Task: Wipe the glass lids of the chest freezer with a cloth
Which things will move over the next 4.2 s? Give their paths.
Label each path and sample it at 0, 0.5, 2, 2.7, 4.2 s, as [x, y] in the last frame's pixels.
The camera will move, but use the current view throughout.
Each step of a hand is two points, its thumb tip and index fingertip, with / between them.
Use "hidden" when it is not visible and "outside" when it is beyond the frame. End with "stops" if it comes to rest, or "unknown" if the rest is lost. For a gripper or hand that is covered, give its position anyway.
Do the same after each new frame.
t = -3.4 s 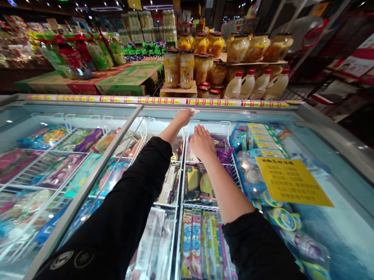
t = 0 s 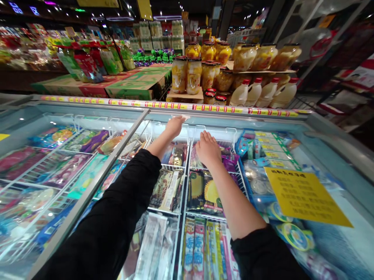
small white cloth: [185, 117] [187, 119] [186, 137] [186, 138] [169, 149]
left hand: [183, 124]/[189, 120] [182, 124]/[190, 120] [177, 145]/[188, 137] [176, 146]/[188, 139] [167, 160]/[176, 150]
right hand: [199, 141]/[201, 133] [199, 141]/[201, 133] [199, 141]/[201, 133] [199, 141]/[201, 133] [199, 151]/[199, 141]

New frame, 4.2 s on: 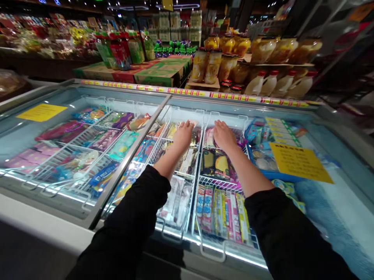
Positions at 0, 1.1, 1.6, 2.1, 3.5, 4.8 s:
small white cloth: [190, 124] [189, 136] [187, 137] [198, 136] [195, 169] [182, 170]
left hand: [188, 132]/[195, 126] [182, 144]/[192, 137] [180, 146]/[190, 139] [191, 144]/[201, 138] [180, 176]/[200, 173] [164, 171]/[176, 159]
right hand: [214, 129]/[214, 122] [206, 148]/[209, 138] [207, 148]/[209, 138] [210, 149]/[209, 138] [211, 150]/[208, 139] [186, 180]/[179, 164]

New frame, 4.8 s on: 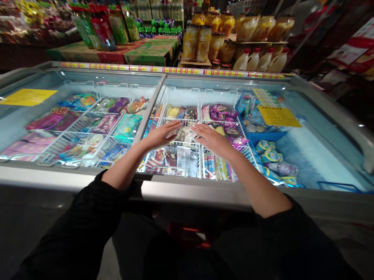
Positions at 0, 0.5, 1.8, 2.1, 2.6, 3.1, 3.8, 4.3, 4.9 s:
small white cloth: [192, 132] [188, 133] [196, 156] [190, 168] [201, 182] [210, 186] [198, 186] [222, 180] [200, 179]
left hand: [177, 135]/[185, 124] [177, 137]/[183, 126] [171, 169]/[177, 156] stops
right hand: [197, 139]/[189, 128] [193, 141]/[185, 131] [204, 163]/[191, 158] [201, 173]/[186, 169] [212, 188]/[193, 181] [215, 199]/[200, 190] [203, 195]/[194, 190] [223, 188]/[216, 181] [199, 182]/[193, 175]

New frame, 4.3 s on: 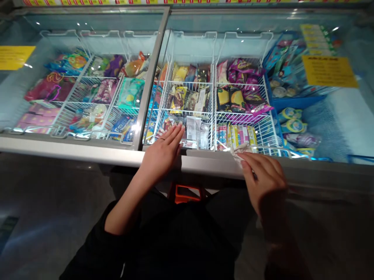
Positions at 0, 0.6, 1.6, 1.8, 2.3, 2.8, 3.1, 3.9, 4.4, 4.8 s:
small white cloth: [240, 153] [215, 152] [189, 145] [181, 156] [175, 148] [185, 143] [191, 130] [188, 135] [190, 131] [190, 120]
left hand: [180, 144]/[186, 129] [181, 143]/[189, 129] [160, 149]/[171, 139] [160, 149]/[171, 139] [160, 149]/[171, 139] [161, 148]/[171, 139] [161, 147]/[170, 138] [161, 148]/[171, 138] [169, 132]/[177, 119] [169, 117]/[178, 105]
right hand: [240, 161]/[233, 154] [214, 155]/[207, 147] [192, 156]/[184, 144] [184, 172]/[172, 160] [185, 160]/[171, 151] [190, 149]/[182, 143] [192, 137]/[182, 132] [192, 140]/[181, 135] [195, 136]/[184, 131] [190, 130]/[183, 120]

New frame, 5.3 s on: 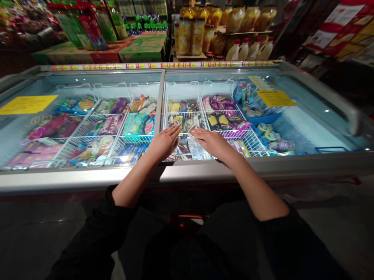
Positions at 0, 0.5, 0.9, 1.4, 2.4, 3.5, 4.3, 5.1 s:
small white cloth: [193, 131] [192, 126] [199, 121] [199, 123] [195, 116] [190, 110] [196, 110] [192, 100]
left hand: [177, 139]/[183, 129] [177, 138]/[182, 129] [177, 139]/[183, 128] [178, 138]/[183, 129] [180, 121]/[182, 117] [179, 118]/[181, 109] stops
right hand: [198, 139]/[188, 134] [196, 136]/[187, 127] [202, 128]/[193, 119] [202, 128]/[193, 122] [200, 122]/[190, 117] [194, 115]/[185, 109] [198, 113]/[190, 107] [195, 103]/[188, 98]

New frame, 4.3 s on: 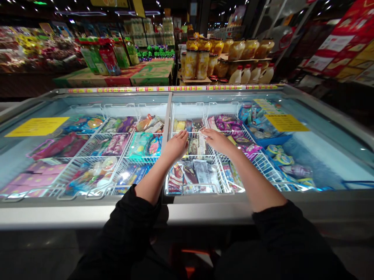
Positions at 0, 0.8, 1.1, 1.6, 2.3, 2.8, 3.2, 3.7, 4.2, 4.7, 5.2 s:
small white cloth: [203, 133] [199, 122] [197, 126] [189, 121] [193, 119] [195, 115] [201, 119] [196, 121] [191, 117] [193, 110] [197, 107]
left hand: [187, 142]/[190, 133] [186, 141]/[189, 133] [187, 141]/[190, 133] [186, 141]/[189, 133] [180, 130]/[183, 123] [180, 132]/[183, 125] [180, 132]/[183, 125] [182, 123]/[184, 118] stops
right hand: [206, 136]/[197, 130] [202, 126]/[195, 120] [200, 130]/[192, 126] [192, 125]/[185, 120] [195, 122]/[189, 117] [196, 118]/[192, 113] [202, 121]/[197, 117] [198, 124]/[193, 119] [193, 119]/[188, 114] [193, 113]/[189, 109] [196, 110]/[192, 107]

